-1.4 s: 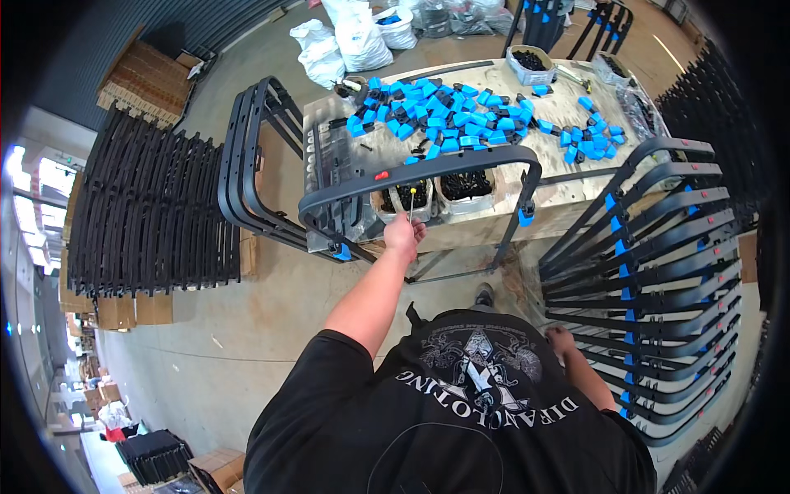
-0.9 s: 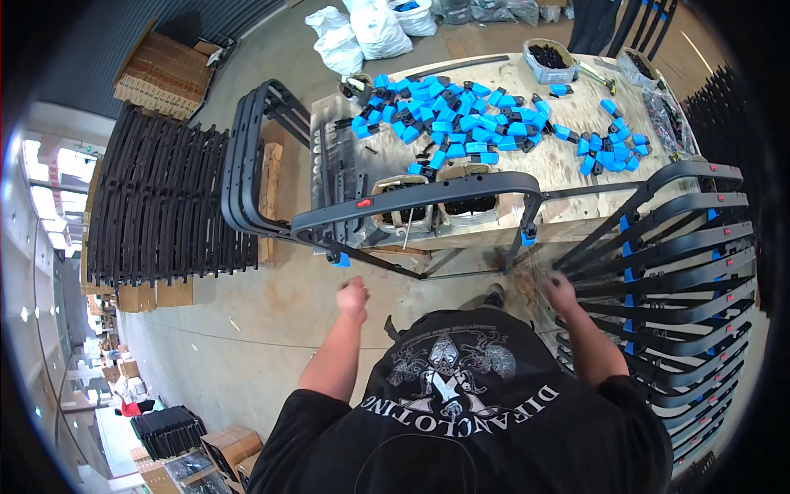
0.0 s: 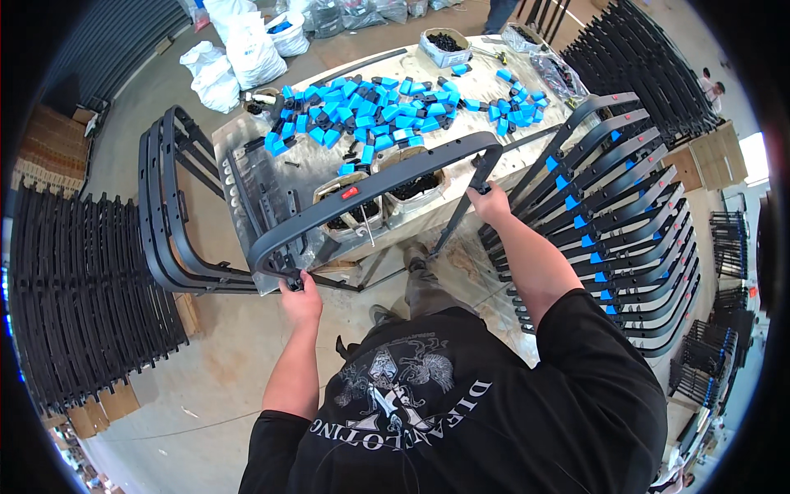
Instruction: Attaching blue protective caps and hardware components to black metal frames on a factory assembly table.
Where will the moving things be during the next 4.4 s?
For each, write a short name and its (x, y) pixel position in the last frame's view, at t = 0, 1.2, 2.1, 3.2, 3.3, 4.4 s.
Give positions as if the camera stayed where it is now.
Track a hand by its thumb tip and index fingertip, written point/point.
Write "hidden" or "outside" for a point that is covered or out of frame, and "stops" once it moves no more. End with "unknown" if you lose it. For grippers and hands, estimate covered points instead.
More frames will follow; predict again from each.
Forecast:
black metal frame with red tab and blue caps: (374, 184) (375, 207) (357, 207) (413, 309) (416, 313) (444, 391)
left hand: (305, 270)/(286, 277) (312, 286)/(301, 278) (319, 284)/(301, 274) (315, 360)/(309, 351) (329, 360)/(320, 352) (315, 349)/(316, 335)
right hand: (469, 191)/(482, 190) (470, 207)/(470, 190) (394, 153)/(397, 140) (451, 235)/(458, 221) (454, 236)/(461, 222) (529, 413)/(516, 408)

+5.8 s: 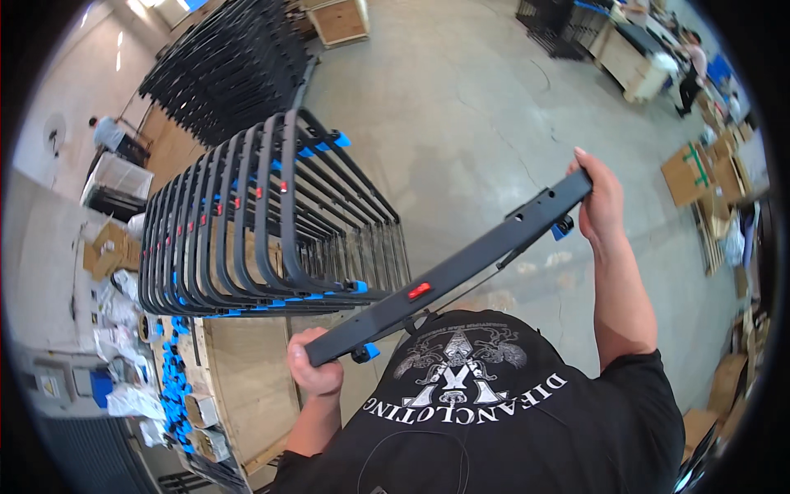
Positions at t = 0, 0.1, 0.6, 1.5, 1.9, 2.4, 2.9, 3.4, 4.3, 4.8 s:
black metal frame with red tab and blue caps: (454, 272) (441, 258) (376, 181) (325, 200) (321, 194) (313, 192) stops
left hand: (294, 346)/(318, 341) (294, 337)/(317, 332) (316, 310)/(335, 300) (326, 316)/(340, 300) (314, 307)/(323, 297) (360, 343)/(372, 341) (459, 435)/(471, 432) (420, 467)/(427, 464) outside outside
right hand: (581, 153)/(576, 168) (568, 132)/(564, 147) (393, 66)/(402, 77) (301, 114)/(307, 125) (303, 109)/(307, 118) (441, 158)/(441, 158) (425, 271)/(421, 266) (346, 389)/(356, 377) (297, 445)/(300, 439) (313, 457)/(319, 453)

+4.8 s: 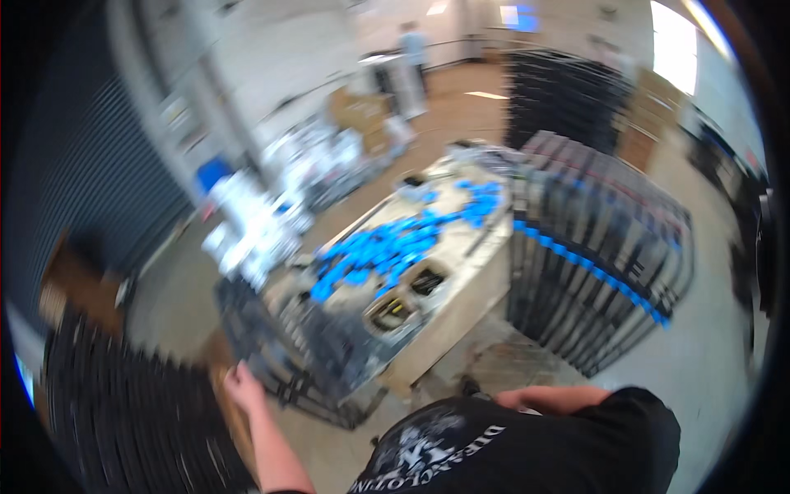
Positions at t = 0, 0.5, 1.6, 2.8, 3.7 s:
black metal frame with empty slot: (235, 327) (227, 323) (294, 387) (428, 327) (410, 275)
left hand: (244, 364)/(242, 367) (238, 351)/(243, 358) (243, 447)/(228, 442) (317, 391)/(329, 397) (342, 303)/(330, 303)
right hand: (493, 415)/(496, 415) (491, 410)/(497, 412) (387, 416)/(387, 406) (491, 272)/(491, 258) (460, 235)/(456, 215)

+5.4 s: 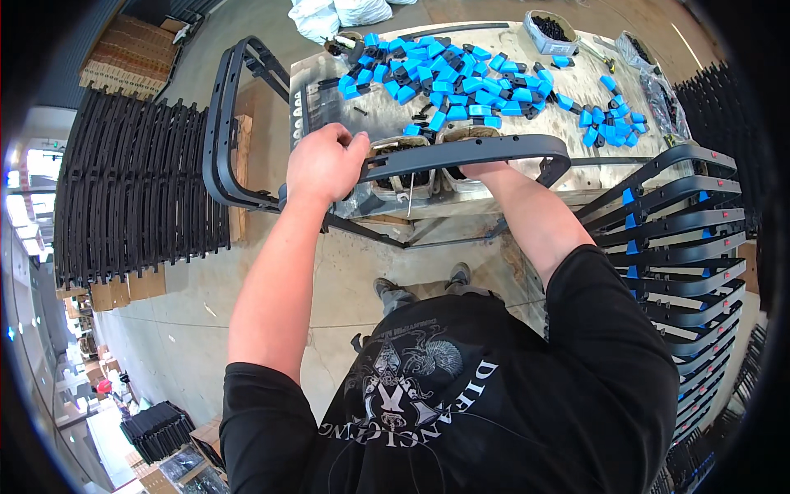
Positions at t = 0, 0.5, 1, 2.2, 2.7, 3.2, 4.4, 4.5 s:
black metal frame with empty slot: (426, 157) (425, 157) hidden (413, 161) (428, 159) (444, 156) (472, 152) (472, 155)
handful of black bolts: hidden hidden hidden hidden hidden (411, 197) (525, 232) (535, 228)
right hand: (455, 150)/(451, 145) (464, 145)/(460, 145) (393, 162)/(396, 165) (375, 171)/(380, 172) (384, 176)/(388, 172) (408, 193)/(406, 203) (528, 221)/(527, 226) (534, 218)/(533, 223)

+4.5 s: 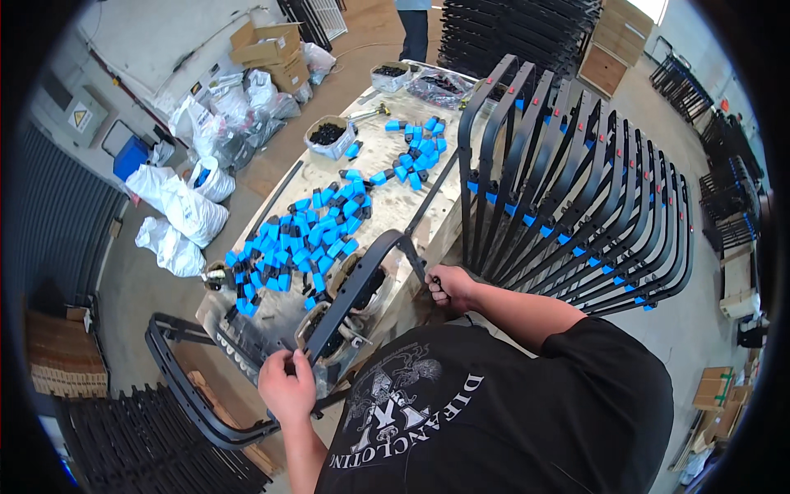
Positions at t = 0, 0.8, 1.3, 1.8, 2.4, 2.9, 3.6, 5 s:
blue and black protective cap: hidden hidden (334, 246) (324, 248) (303, 253) (427, 327) (480, 324) (434, 301)
blue and black protective cap: hidden hidden hidden hidden (282, 254) (409, 338) (460, 327) (419, 306)
handful of black bolts: (436, 283) (447, 249) (492, 274) (503, 283) (516, 294) (468, 272) hidden hidden
left hand: (296, 355)/(289, 358) (302, 351)/(296, 349) (333, 258)/(325, 246) (354, 244)/(343, 229) (277, 244)/(298, 226) (416, 330)/(414, 316) (490, 331)/(467, 296) (437, 296)/(429, 293)
right hand: (429, 277)/(431, 282) (438, 241)/(440, 244) (484, 264)/(489, 267) (536, 347)/(536, 352) (509, 283)/(512, 286) (453, 260)/(456, 266) (462, 290)/(459, 288) (445, 268)/(448, 269)

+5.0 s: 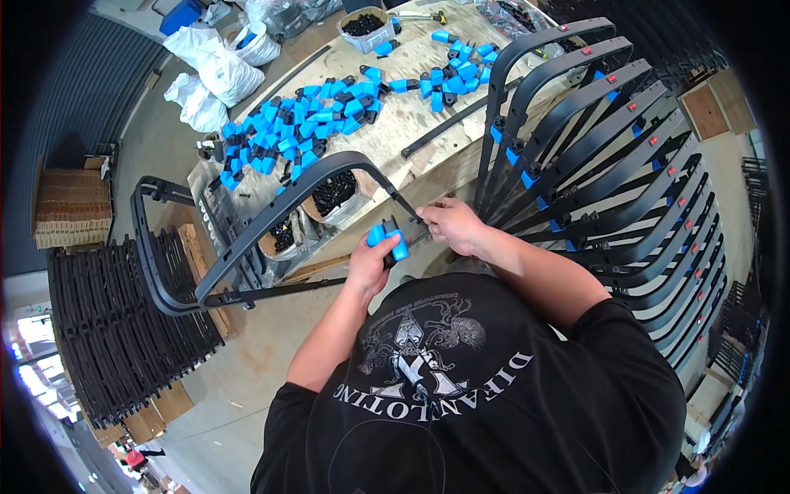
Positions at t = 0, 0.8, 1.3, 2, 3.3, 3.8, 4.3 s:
blue and black protective cap: (395, 241) (412, 225) (408, 212) (405, 211) (396, 198) stops
blue and black protective cap: (377, 238) (393, 223) (391, 216) (390, 217) (388, 228) (384, 232) (392, 229)
handful of black bolts: hidden (425, 201) (421, 197) (419, 194) (421, 231) (423, 223) hidden
left hand: (398, 238)/(396, 229) (411, 221)/(403, 212) (406, 216)/(399, 203) (406, 217)/(397, 207) (405, 225)/(400, 218) (402, 226)/(398, 216) (384, 195)/(393, 207)
right hand: (419, 211)/(423, 214) (413, 186)/(413, 191) (409, 184)/(409, 188) (406, 183)/(404, 188) (396, 200)/(393, 224) (402, 214)/(403, 224) (402, 196)/(408, 189)

